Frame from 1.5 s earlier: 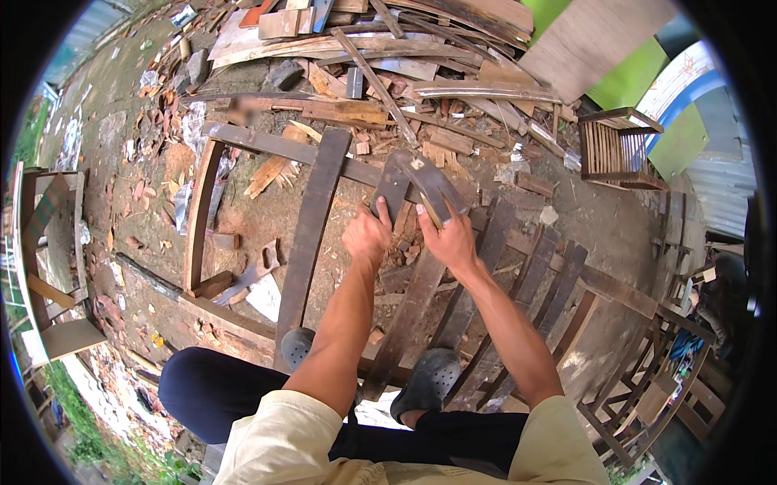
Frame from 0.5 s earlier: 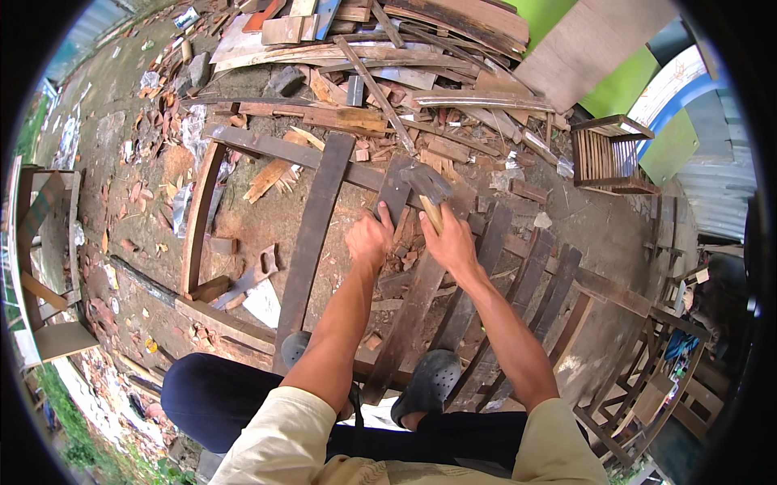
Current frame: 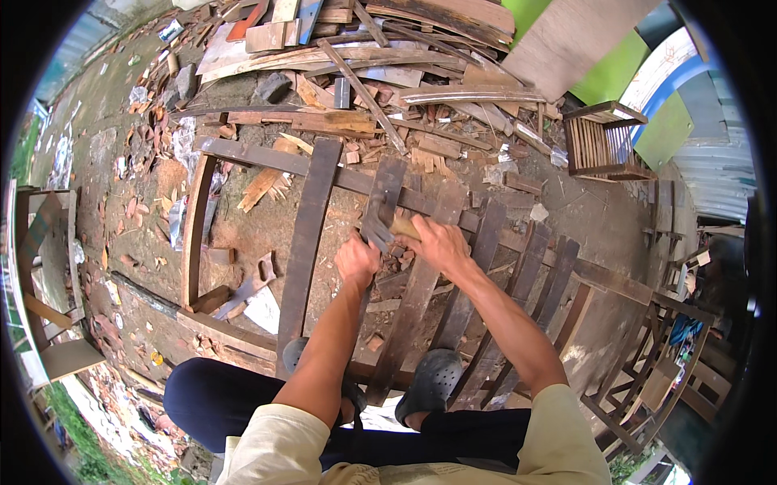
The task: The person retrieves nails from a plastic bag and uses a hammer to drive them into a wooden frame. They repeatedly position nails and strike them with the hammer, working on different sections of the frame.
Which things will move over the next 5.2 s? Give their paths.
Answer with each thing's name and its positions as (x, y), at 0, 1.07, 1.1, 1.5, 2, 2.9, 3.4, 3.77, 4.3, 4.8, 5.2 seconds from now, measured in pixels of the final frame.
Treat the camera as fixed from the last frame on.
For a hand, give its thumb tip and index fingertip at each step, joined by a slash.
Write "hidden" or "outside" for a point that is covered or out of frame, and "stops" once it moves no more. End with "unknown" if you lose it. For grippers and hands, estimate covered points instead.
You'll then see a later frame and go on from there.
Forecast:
claw hammer with wooden handle: (398, 227) (434, 223) (432, 223) (432, 213) (427, 202) (429, 200) (425, 218) (417, 221) (439, 206) (433, 229) (417, 216)
left hand: (367, 248)/(357, 239) (373, 229)/(359, 243) (374, 228)/(360, 242) (375, 224)/(362, 238) (373, 217)/(361, 234) (364, 208)/(360, 227) stops
right hand: (402, 245)/(418, 228) (415, 231)/(424, 212) (412, 229)/(425, 215) (410, 215)/(424, 209) (415, 205)/(425, 207) (420, 208)/(430, 204) (421, 231)/(430, 221) (416, 229)/(428, 224) (418, 213)/(426, 213) (416, 231)/(425, 227) (415, 223)/(424, 222)

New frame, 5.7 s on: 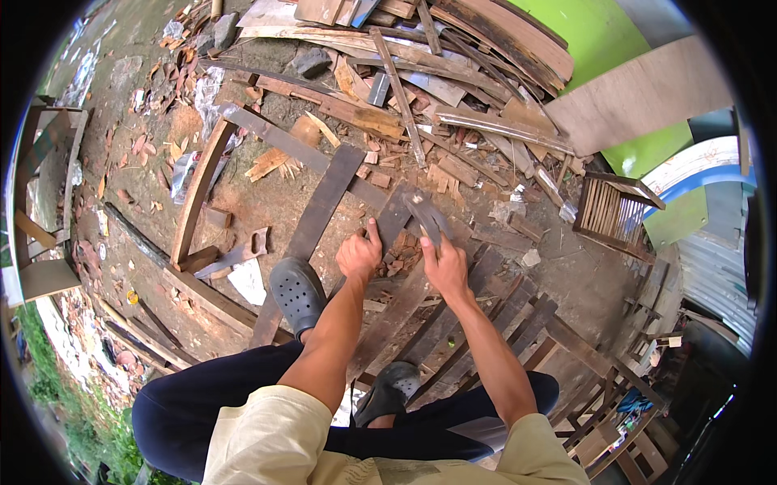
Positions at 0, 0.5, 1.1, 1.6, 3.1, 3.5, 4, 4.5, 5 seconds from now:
claw hammer with wooden handle: (432, 233) (421, 242) (398, 203) (386, 195) (279, 343) (276, 345) (253, 351) (265, 193) (380, 148)
small metal nail: hidden hidden hidden hidden hidden hidden (247, 366) (240, 283) (313, 206)
left hand: (373, 221)/(364, 235) (373, 220)/(364, 234) (372, 218)/(362, 236) (372, 231)/(369, 235) (272, 357)/(268, 353) (269, 354)/(269, 352) (246, 365)/(245, 365) (246, 286)/(241, 280) (308, 212)/(305, 208)
right hand: (422, 242)/(431, 240) (418, 250)/(428, 241) (386, 210)/(400, 218) (375, 200)/(390, 204) (281, 352)/(292, 347) (280, 353)/(291, 349) (256, 358)/(267, 355) (276, 218)/(285, 198) (367, 170)/(381, 154)

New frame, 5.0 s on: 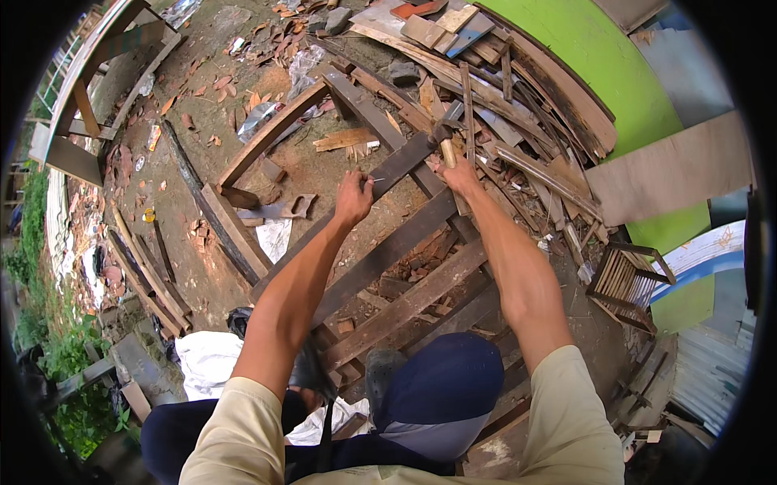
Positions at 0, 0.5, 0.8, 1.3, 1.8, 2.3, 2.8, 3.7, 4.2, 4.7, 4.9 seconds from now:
claw hammer with wooden handle: (448, 152) (460, 166) (459, 178) (453, 129) (438, 137) (434, 138) (436, 137) (435, 137) (435, 136) (438, 139) (448, 157)
dark brown wooden slat: (340, 218) (349, 215) (363, 216) (350, 222) stops
small metal nail: (375, 179) (381, 174) (384, 171) (390, 166) (374, 178) (392, 170) (404, 164) (409, 160) (409, 159) (414, 161) (418, 160)
left hand: (370, 182)/(367, 179) (381, 159)/(375, 161) (384, 168)/(380, 170) (384, 170)/(380, 170) (379, 173)/(379, 177) (399, 170)/(391, 172) (408, 168)/(402, 166) (408, 164)/(404, 159) (410, 164)/(406, 158) (414, 165)/(411, 160) (417, 165)/(415, 159)
right hand: (432, 165)/(446, 159) (446, 174)/(457, 172) (445, 179)/(454, 187) (434, 141)/(450, 144) (421, 151)/(437, 150) (416, 152)/(438, 151) (416, 150)/(437, 151) (417, 150)/(435, 151) (416, 150)/(434, 155) (429, 150)/(446, 146) (435, 164)/(449, 164)

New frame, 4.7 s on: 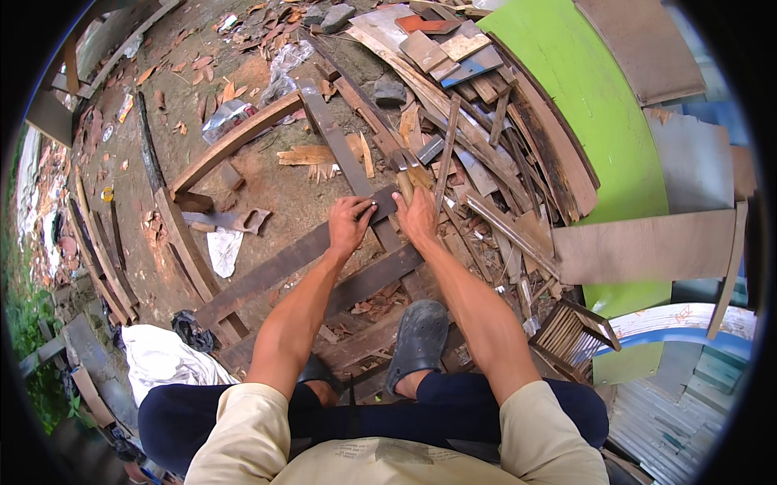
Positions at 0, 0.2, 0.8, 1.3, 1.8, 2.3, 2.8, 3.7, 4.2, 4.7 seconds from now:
claw hammer with wooden handle: (404, 183) (410, 211) (400, 229) (410, 235) (413, 234) (399, 243) (401, 241) stops
left hand: (373, 208)/(371, 202) (376, 209)/(375, 202) (379, 208)/(379, 200) (379, 210)/(379, 202) (377, 215)/(377, 207) (373, 217)/(375, 208) (372, 216)/(374, 205) (349, 206)/(339, 230) stops
right hand: (392, 195)/(412, 191) (394, 218)/(409, 216) (391, 237)/(407, 236) (396, 238)/(411, 234) (397, 236)/(413, 228) (390, 250)/(405, 244) (389, 246)/(405, 241) (389, 247)/(402, 239) (389, 240)/(399, 235) (390, 238)/(398, 232)

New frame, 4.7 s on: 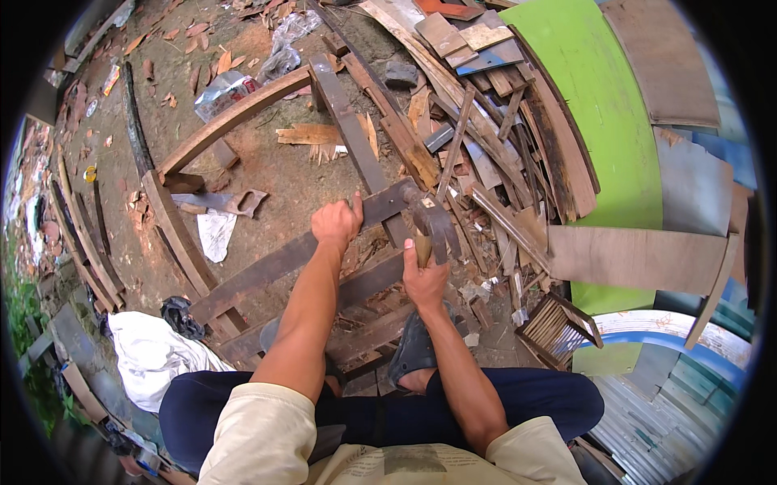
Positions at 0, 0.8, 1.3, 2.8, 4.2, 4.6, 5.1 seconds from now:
claw hammer with wooden handle: (425, 245) (407, 225) (422, 222) (416, 236) (404, 229) (345, 211) (317, 211)
left hand: (358, 194)/(344, 217) (359, 194)/(345, 216) (358, 193)/(345, 215) (360, 193)/(346, 213) (324, 236)/(292, 235) (307, 237)/(281, 254) (302, 234)/(281, 253)
right hand: (410, 240)/(416, 232) (397, 234)/(408, 239) (408, 226)/(413, 234) (408, 234)/(407, 241) (384, 231)/(390, 251) (334, 228)/(349, 206) (319, 237)/(329, 219)

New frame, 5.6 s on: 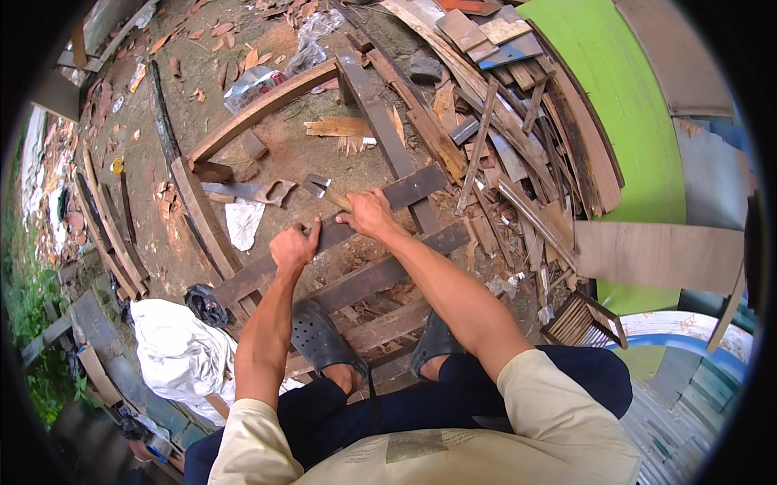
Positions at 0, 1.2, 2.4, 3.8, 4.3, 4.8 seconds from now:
claw hammer with wooden handle: (339, 200) (342, 203) (343, 199) (327, 363) (283, 370) (284, 389)
dark brown wooden slat: (329, 233) (313, 241) stops
left hand: (320, 219)/(302, 235) (341, 244)/(296, 236) (348, 257)/(302, 238) (270, 315)/(263, 277) (230, 373)/(224, 351) (238, 396)/(231, 382)
right hand: (336, 222)/(348, 207) (351, 232)/(364, 208) (362, 231)/(365, 203) (311, 369)/(330, 369) (265, 372)/(277, 382) (266, 391)/(277, 398)

